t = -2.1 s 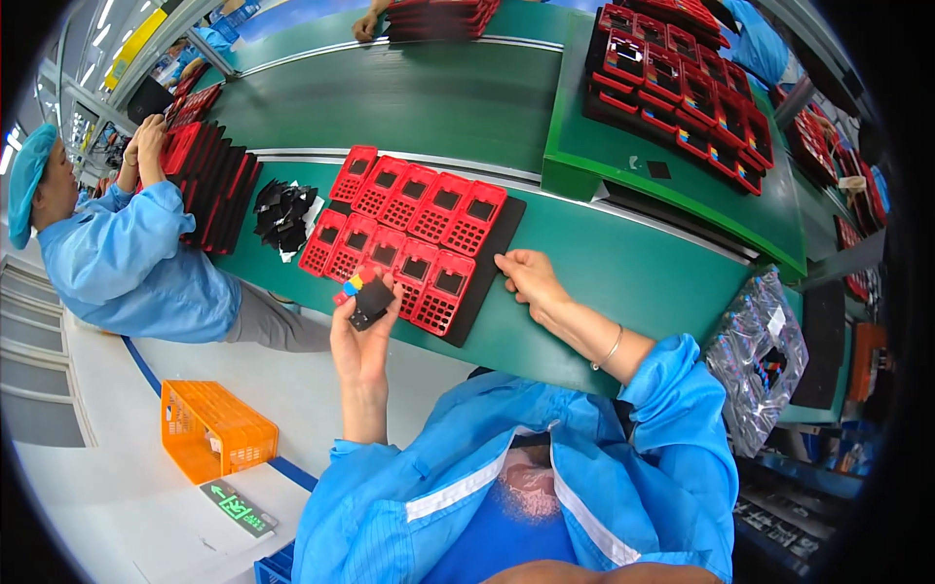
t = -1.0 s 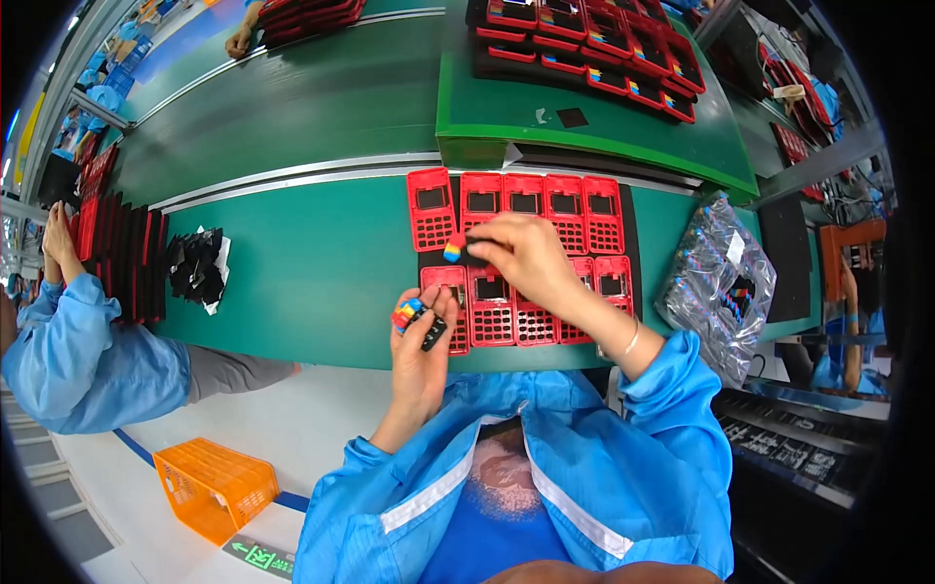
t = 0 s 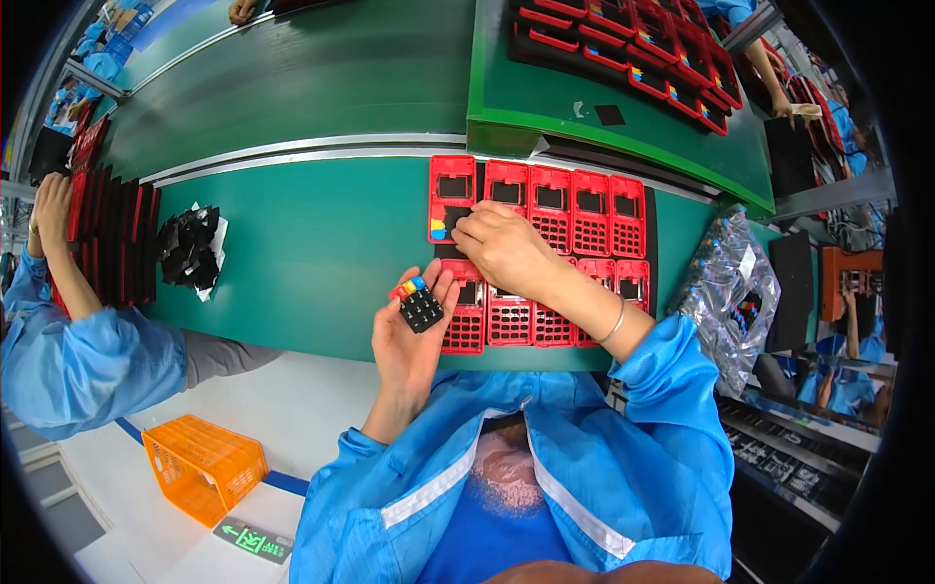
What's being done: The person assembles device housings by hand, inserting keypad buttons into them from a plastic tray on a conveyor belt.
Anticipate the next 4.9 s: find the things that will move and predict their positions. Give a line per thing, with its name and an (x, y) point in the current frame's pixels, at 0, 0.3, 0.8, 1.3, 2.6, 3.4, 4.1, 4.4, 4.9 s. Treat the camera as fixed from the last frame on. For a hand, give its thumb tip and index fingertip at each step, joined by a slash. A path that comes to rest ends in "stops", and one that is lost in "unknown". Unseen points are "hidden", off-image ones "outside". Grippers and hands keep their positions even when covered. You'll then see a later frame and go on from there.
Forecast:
bunch of black keypads: (416, 305) (426, 304) (441, 306) (449, 312) (455, 322) (458, 314) (467, 308) (474, 307) (480, 305)
black keypad with colored keys: hidden hidden (459, 314) (472, 306) (499, 228) (500, 220) stops
black keypad with colored keys: hidden hidden hidden hidden hidden hidden (550, 254) (546, 238) (548, 233)
left hand: (395, 298)/(413, 268) (407, 298)/(420, 270) (440, 303)/(448, 269) (469, 312)/(461, 291) (466, 322)/(459, 292) (470, 315)/(466, 283) (492, 315)/(483, 264) (491, 323)/(490, 267) (496, 325)/(496, 268)
right hand: (462, 253)/(461, 238) (444, 298)/(433, 272) (468, 325)/(465, 307) (487, 318)/(487, 300) (502, 216)/(509, 212) (518, 233)/(509, 218) (545, 251)/(532, 239) (545, 233)/(528, 213) (551, 230)/(549, 219)

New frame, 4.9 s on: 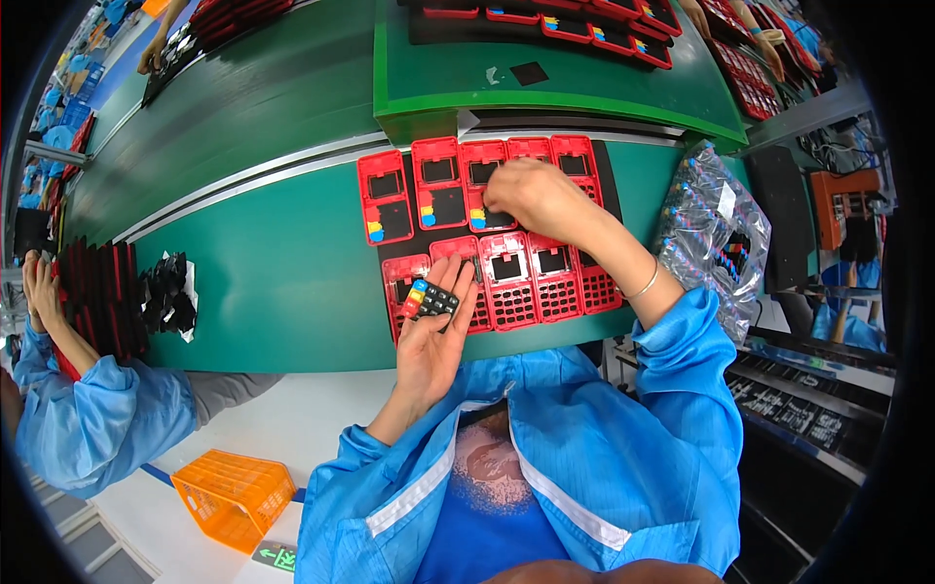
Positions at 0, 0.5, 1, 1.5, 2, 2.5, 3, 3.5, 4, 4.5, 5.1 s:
bunch of black keypads: (431, 299) (450, 282) hidden hidden hidden hidden hidden hidden hidden hidden hidden
bunch of black keypads: hidden hidden hidden hidden hidden (723, 242) (750, 240) (570, 266) (532, 256) (542, 270) (541, 272)
black keypad with colored keys: hidden hidden hidden hidden hidden hidden hidden hidden (589, 223) (578, 203) (582, 202)
left hand: (449, 317)/(444, 258) (437, 280)/(466, 244) (514, 250)/(501, 199) (506, 247)/(495, 201) (551, 242)/(551, 189) (546, 237)/(541, 186) (556, 239)/(554, 183) (553, 236)/(578, 219) (516, 242)/(529, 229) (530, 258)/(540, 245) (513, 251)/(541, 242)
right hand: (497, 207)/(492, 197) (478, 279)/(459, 254) (554, 201)/(554, 186) (534, 196)/(528, 187) (703, 209)/(705, 200) (719, 249)/(731, 259) (741, 252)/(756, 237) (584, 263)/(577, 237) (600, 213)/(591, 201) (579, 193)/(574, 183) (587, 204)/(581, 194)

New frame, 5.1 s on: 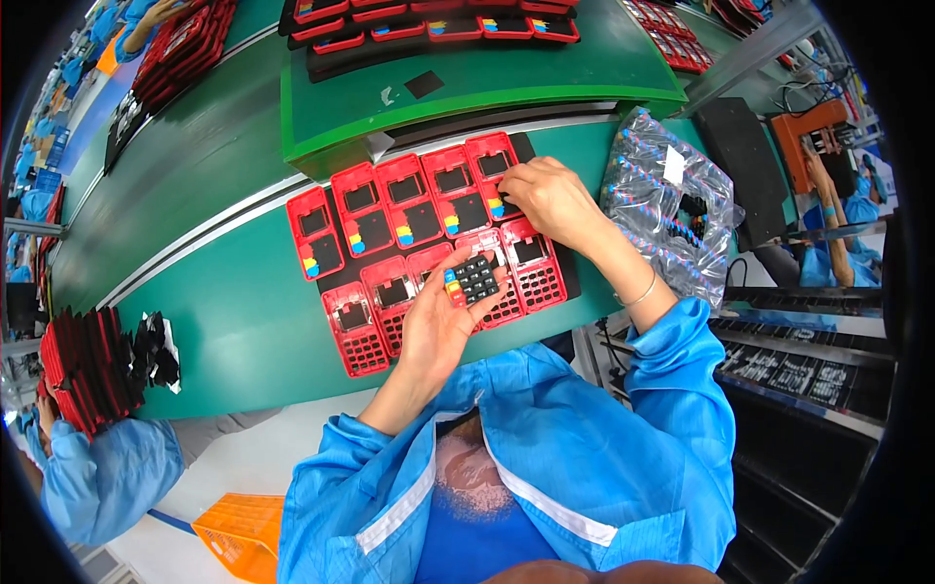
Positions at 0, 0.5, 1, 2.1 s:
bunch of black keypads: (472, 280) (426, 319) (331, 382) (337, 380)
left hand: (438, 265)/(470, 249) (392, 312)/(415, 293) (316, 387)/(315, 368) (325, 382)/(324, 362)
right hand: (514, 201)/(506, 192) (438, 316)/(424, 297) (387, 370)/(367, 355) (372, 350)/(360, 340)

